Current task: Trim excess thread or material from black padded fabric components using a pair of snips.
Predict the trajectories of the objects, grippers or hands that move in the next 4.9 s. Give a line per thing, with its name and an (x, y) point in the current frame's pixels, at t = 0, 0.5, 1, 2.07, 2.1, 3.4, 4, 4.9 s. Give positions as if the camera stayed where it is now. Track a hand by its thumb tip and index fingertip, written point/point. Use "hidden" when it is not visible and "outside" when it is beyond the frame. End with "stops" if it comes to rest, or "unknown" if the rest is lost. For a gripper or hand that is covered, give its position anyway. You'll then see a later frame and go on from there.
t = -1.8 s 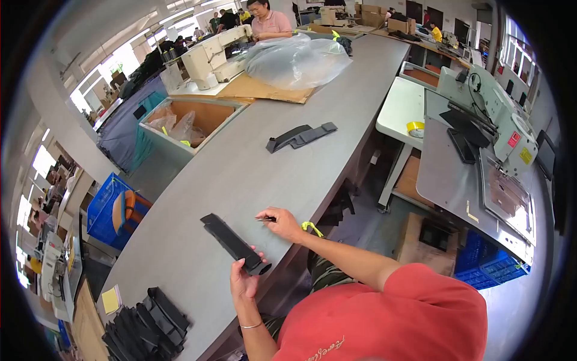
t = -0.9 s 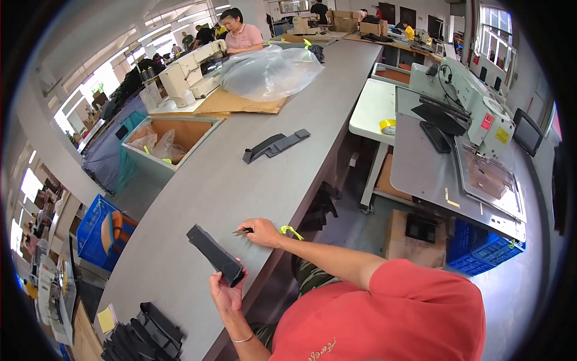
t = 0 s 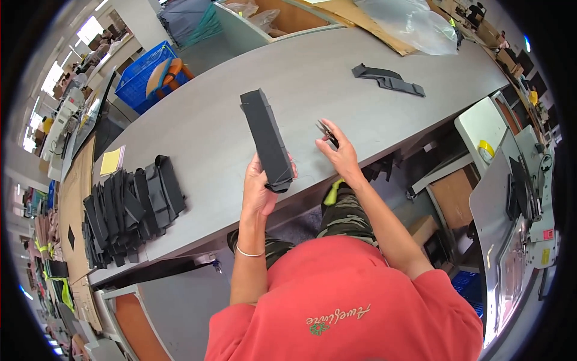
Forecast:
black padded fabric strip: (267, 141) (284, 143) (294, 146) (302, 151) (302, 152) (277, 148) (278, 148) (312, 168)
thread snips with neon yellow cord: (328, 134) (312, 129) (317, 119) (306, 126) (306, 126) (318, 147) (308, 154) (332, 119)
left hand: (279, 161)/(280, 153) (296, 165)/(294, 155) (300, 169)/(301, 157) (308, 173)/(307, 162) (307, 173)/(307, 162) (284, 168)/(286, 156) (283, 169)/(284, 155) (311, 194)/(310, 162)
right hand: (319, 141)/(321, 123) (310, 132)/(307, 118) (316, 122)/(314, 109) (306, 127)/(308, 122) (307, 127)/(308, 122) (317, 149)/(315, 140) (309, 157)/(307, 148) (320, 123)/(313, 107)

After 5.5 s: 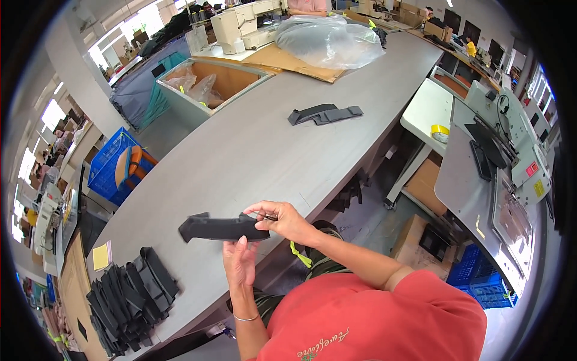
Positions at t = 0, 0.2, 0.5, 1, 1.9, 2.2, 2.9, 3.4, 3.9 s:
black padded fabric strip: (224, 229) (223, 247) (222, 245) (227, 243) (223, 241) (236, 229) (255, 224) (275, 225) (240, 225)
thread snips with neon yellow cord: (265, 216) (264, 219) (267, 218) (278, 198) (287, 188) (287, 195) (306, 171) (298, 163) (281, 186)
left hand: (243, 238)/(236, 222) (242, 237)/(230, 228) (244, 239)/(227, 227) (250, 238)/(233, 222) (242, 235)/(227, 222) (224, 233)/(221, 223) (217, 245)/(222, 237) (266, 269)/(271, 257) (250, 239)/(254, 228)
right hand: (257, 227)/(247, 213) (255, 227)/(251, 217) (258, 227)/(260, 226) (263, 210)/(268, 215) (274, 195)/(270, 200) (275, 206)/(276, 206) (291, 179)/(292, 181) (283, 174)/(284, 176) (266, 196)/(262, 174)

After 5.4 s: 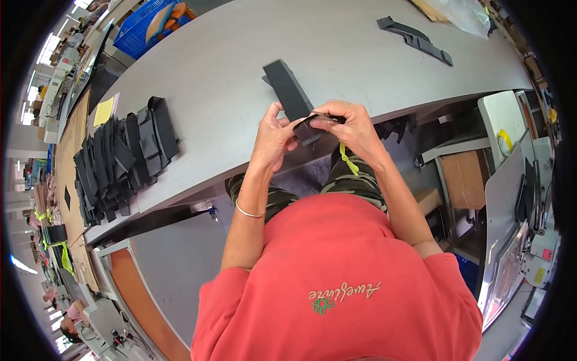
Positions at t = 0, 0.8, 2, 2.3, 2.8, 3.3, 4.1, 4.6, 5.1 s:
black padded fabric strip: (292, 99) (263, 102) (265, 98) (269, 98) (274, 101) (274, 102) (274, 99) (312, 119) (289, 151)
thread snips with neon yellow cord: (329, 117) (324, 112) (327, 117) (327, 118) (330, 124) (331, 123) (330, 117) (357, 90) (331, 89)
left hand: (304, 116)/(295, 105) (284, 106)/(280, 103) (284, 105)/(281, 101) (285, 107)/(283, 101) (288, 111)/(288, 105) (288, 113)/(286, 105) (283, 109)/(285, 103) (261, 106)/(259, 98) (287, 104)/(291, 100)
right hand: (313, 127)/(310, 119) (321, 117)/(317, 106) (324, 118)/(322, 112) (326, 121)/(323, 114) (327, 125)/(322, 120) (330, 125)/(325, 119) (327, 122)/(322, 114) (328, 92)/(327, 91) (323, 98)/(319, 73)

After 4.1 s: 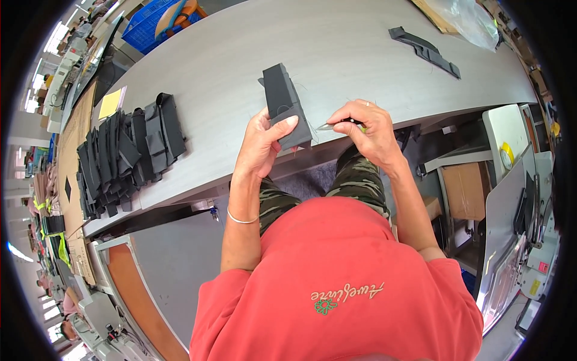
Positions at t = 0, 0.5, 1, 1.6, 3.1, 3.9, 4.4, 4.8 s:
black padded fabric strip: (286, 105) (323, 128) (298, 158) (300, 163) (302, 170) (297, 165) stops
thread snips with neon yellow cord: (340, 125) (368, 101) (342, 98) (328, 108) (341, 103) (318, 104) (312, 147) (314, 143)
left hand: (294, 115)/(295, 109) (274, 112)/(272, 103) (299, 111)/(303, 107) (310, 118)/(314, 116) (297, 123)/(299, 111) (286, 110)/(293, 112) (282, 111)/(288, 113) (273, 111)/(282, 112)
right hand: (337, 130)/(332, 123) (341, 102)/(339, 101) (335, 107)/(332, 82) (332, 107)/(325, 101) (334, 113)/(330, 98) (302, 108)/(303, 96) (319, 147)/(312, 139) (319, 141)/(315, 133)

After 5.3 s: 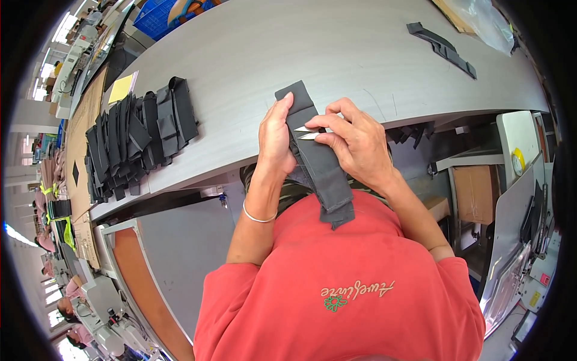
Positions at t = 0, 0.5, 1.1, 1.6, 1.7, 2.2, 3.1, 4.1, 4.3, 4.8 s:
black padded fabric strip: (316, 156) (317, 156) (317, 154) (337, 144) (334, 136) (326, 112) (331, 99) (316, 96) (322, 96) (320, 87)
thread snips with neon yellow cord: (316, 133) (319, 137) (338, 111) (358, 91) (363, 89) (364, 102) (361, 112) (345, 121) (345, 124) (367, 114)
left hand: (284, 94)/(300, 100) (287, 94)/(305, 94) (290, 91)/(313, 91) (318, 129)/(344, 136) (318, 130)/(340, 135) (325, 125)/(316, 103) (325, 121)/(325, 83) (297, 96)/(308, 93) (299, 95)/(316, 88) (330, 84)/(324, 64)
right hand: (317, 137)/(314, 126) (318, 141)/(316, 130) (328, 118)/(325, 109) (339, 94)/(336, 92) (345, 91)/(341, 90) (341, 108)/(335, 99) (344, 112)/(349, 101) (327, 122)/(324, 119) (328, 124)/(326, 121) (342, 118)/(341, 106)

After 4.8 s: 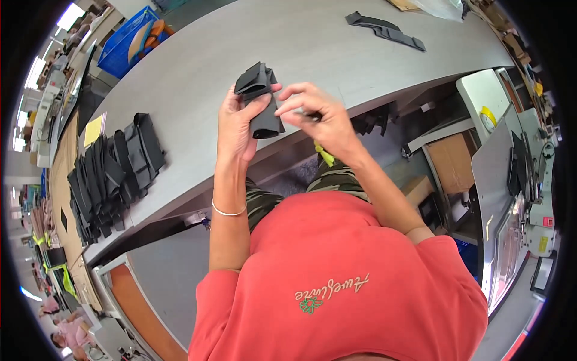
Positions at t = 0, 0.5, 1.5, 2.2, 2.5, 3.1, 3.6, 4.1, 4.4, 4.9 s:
black padded fabric strip: (261, 99) (275, 108) (262, 101) (267, 102) (271, 103) (274, 99) (270, 95) (265, 100) (270, 105) (250, 98)
thread snips with neon yellow cord: (307, 114) (300, 74) (300, 95) (293, 96) (285, 101) (297, 97) (347, 63) (307, 77) (294, 137) (292, 121)
left hand: (268, 94)/(262, 78) (287, 108)/(271, 89) (265, 108)/(257, 108) (270, 109)/(259, 113) (274, 113)/(263, 117) (279, 115)/(266, 116) (271, 113)/(256, 111) (263, 98)/(245, 83) (268, 111)/(270, 98) (259, 107)/(256, 96)
right hand: (284, 123)/(280, 112) (286, 83)/(282, 72) (296, 99)/(293, 91) (290, 98)/(284, 94) (284, 101)/(279, 96) (285, 101)/(275, 84) (322, 62)/(324, 67) (292, 80)/(284, 72) (290, 130)/(273, 122) (273, 115)/(278, 125)

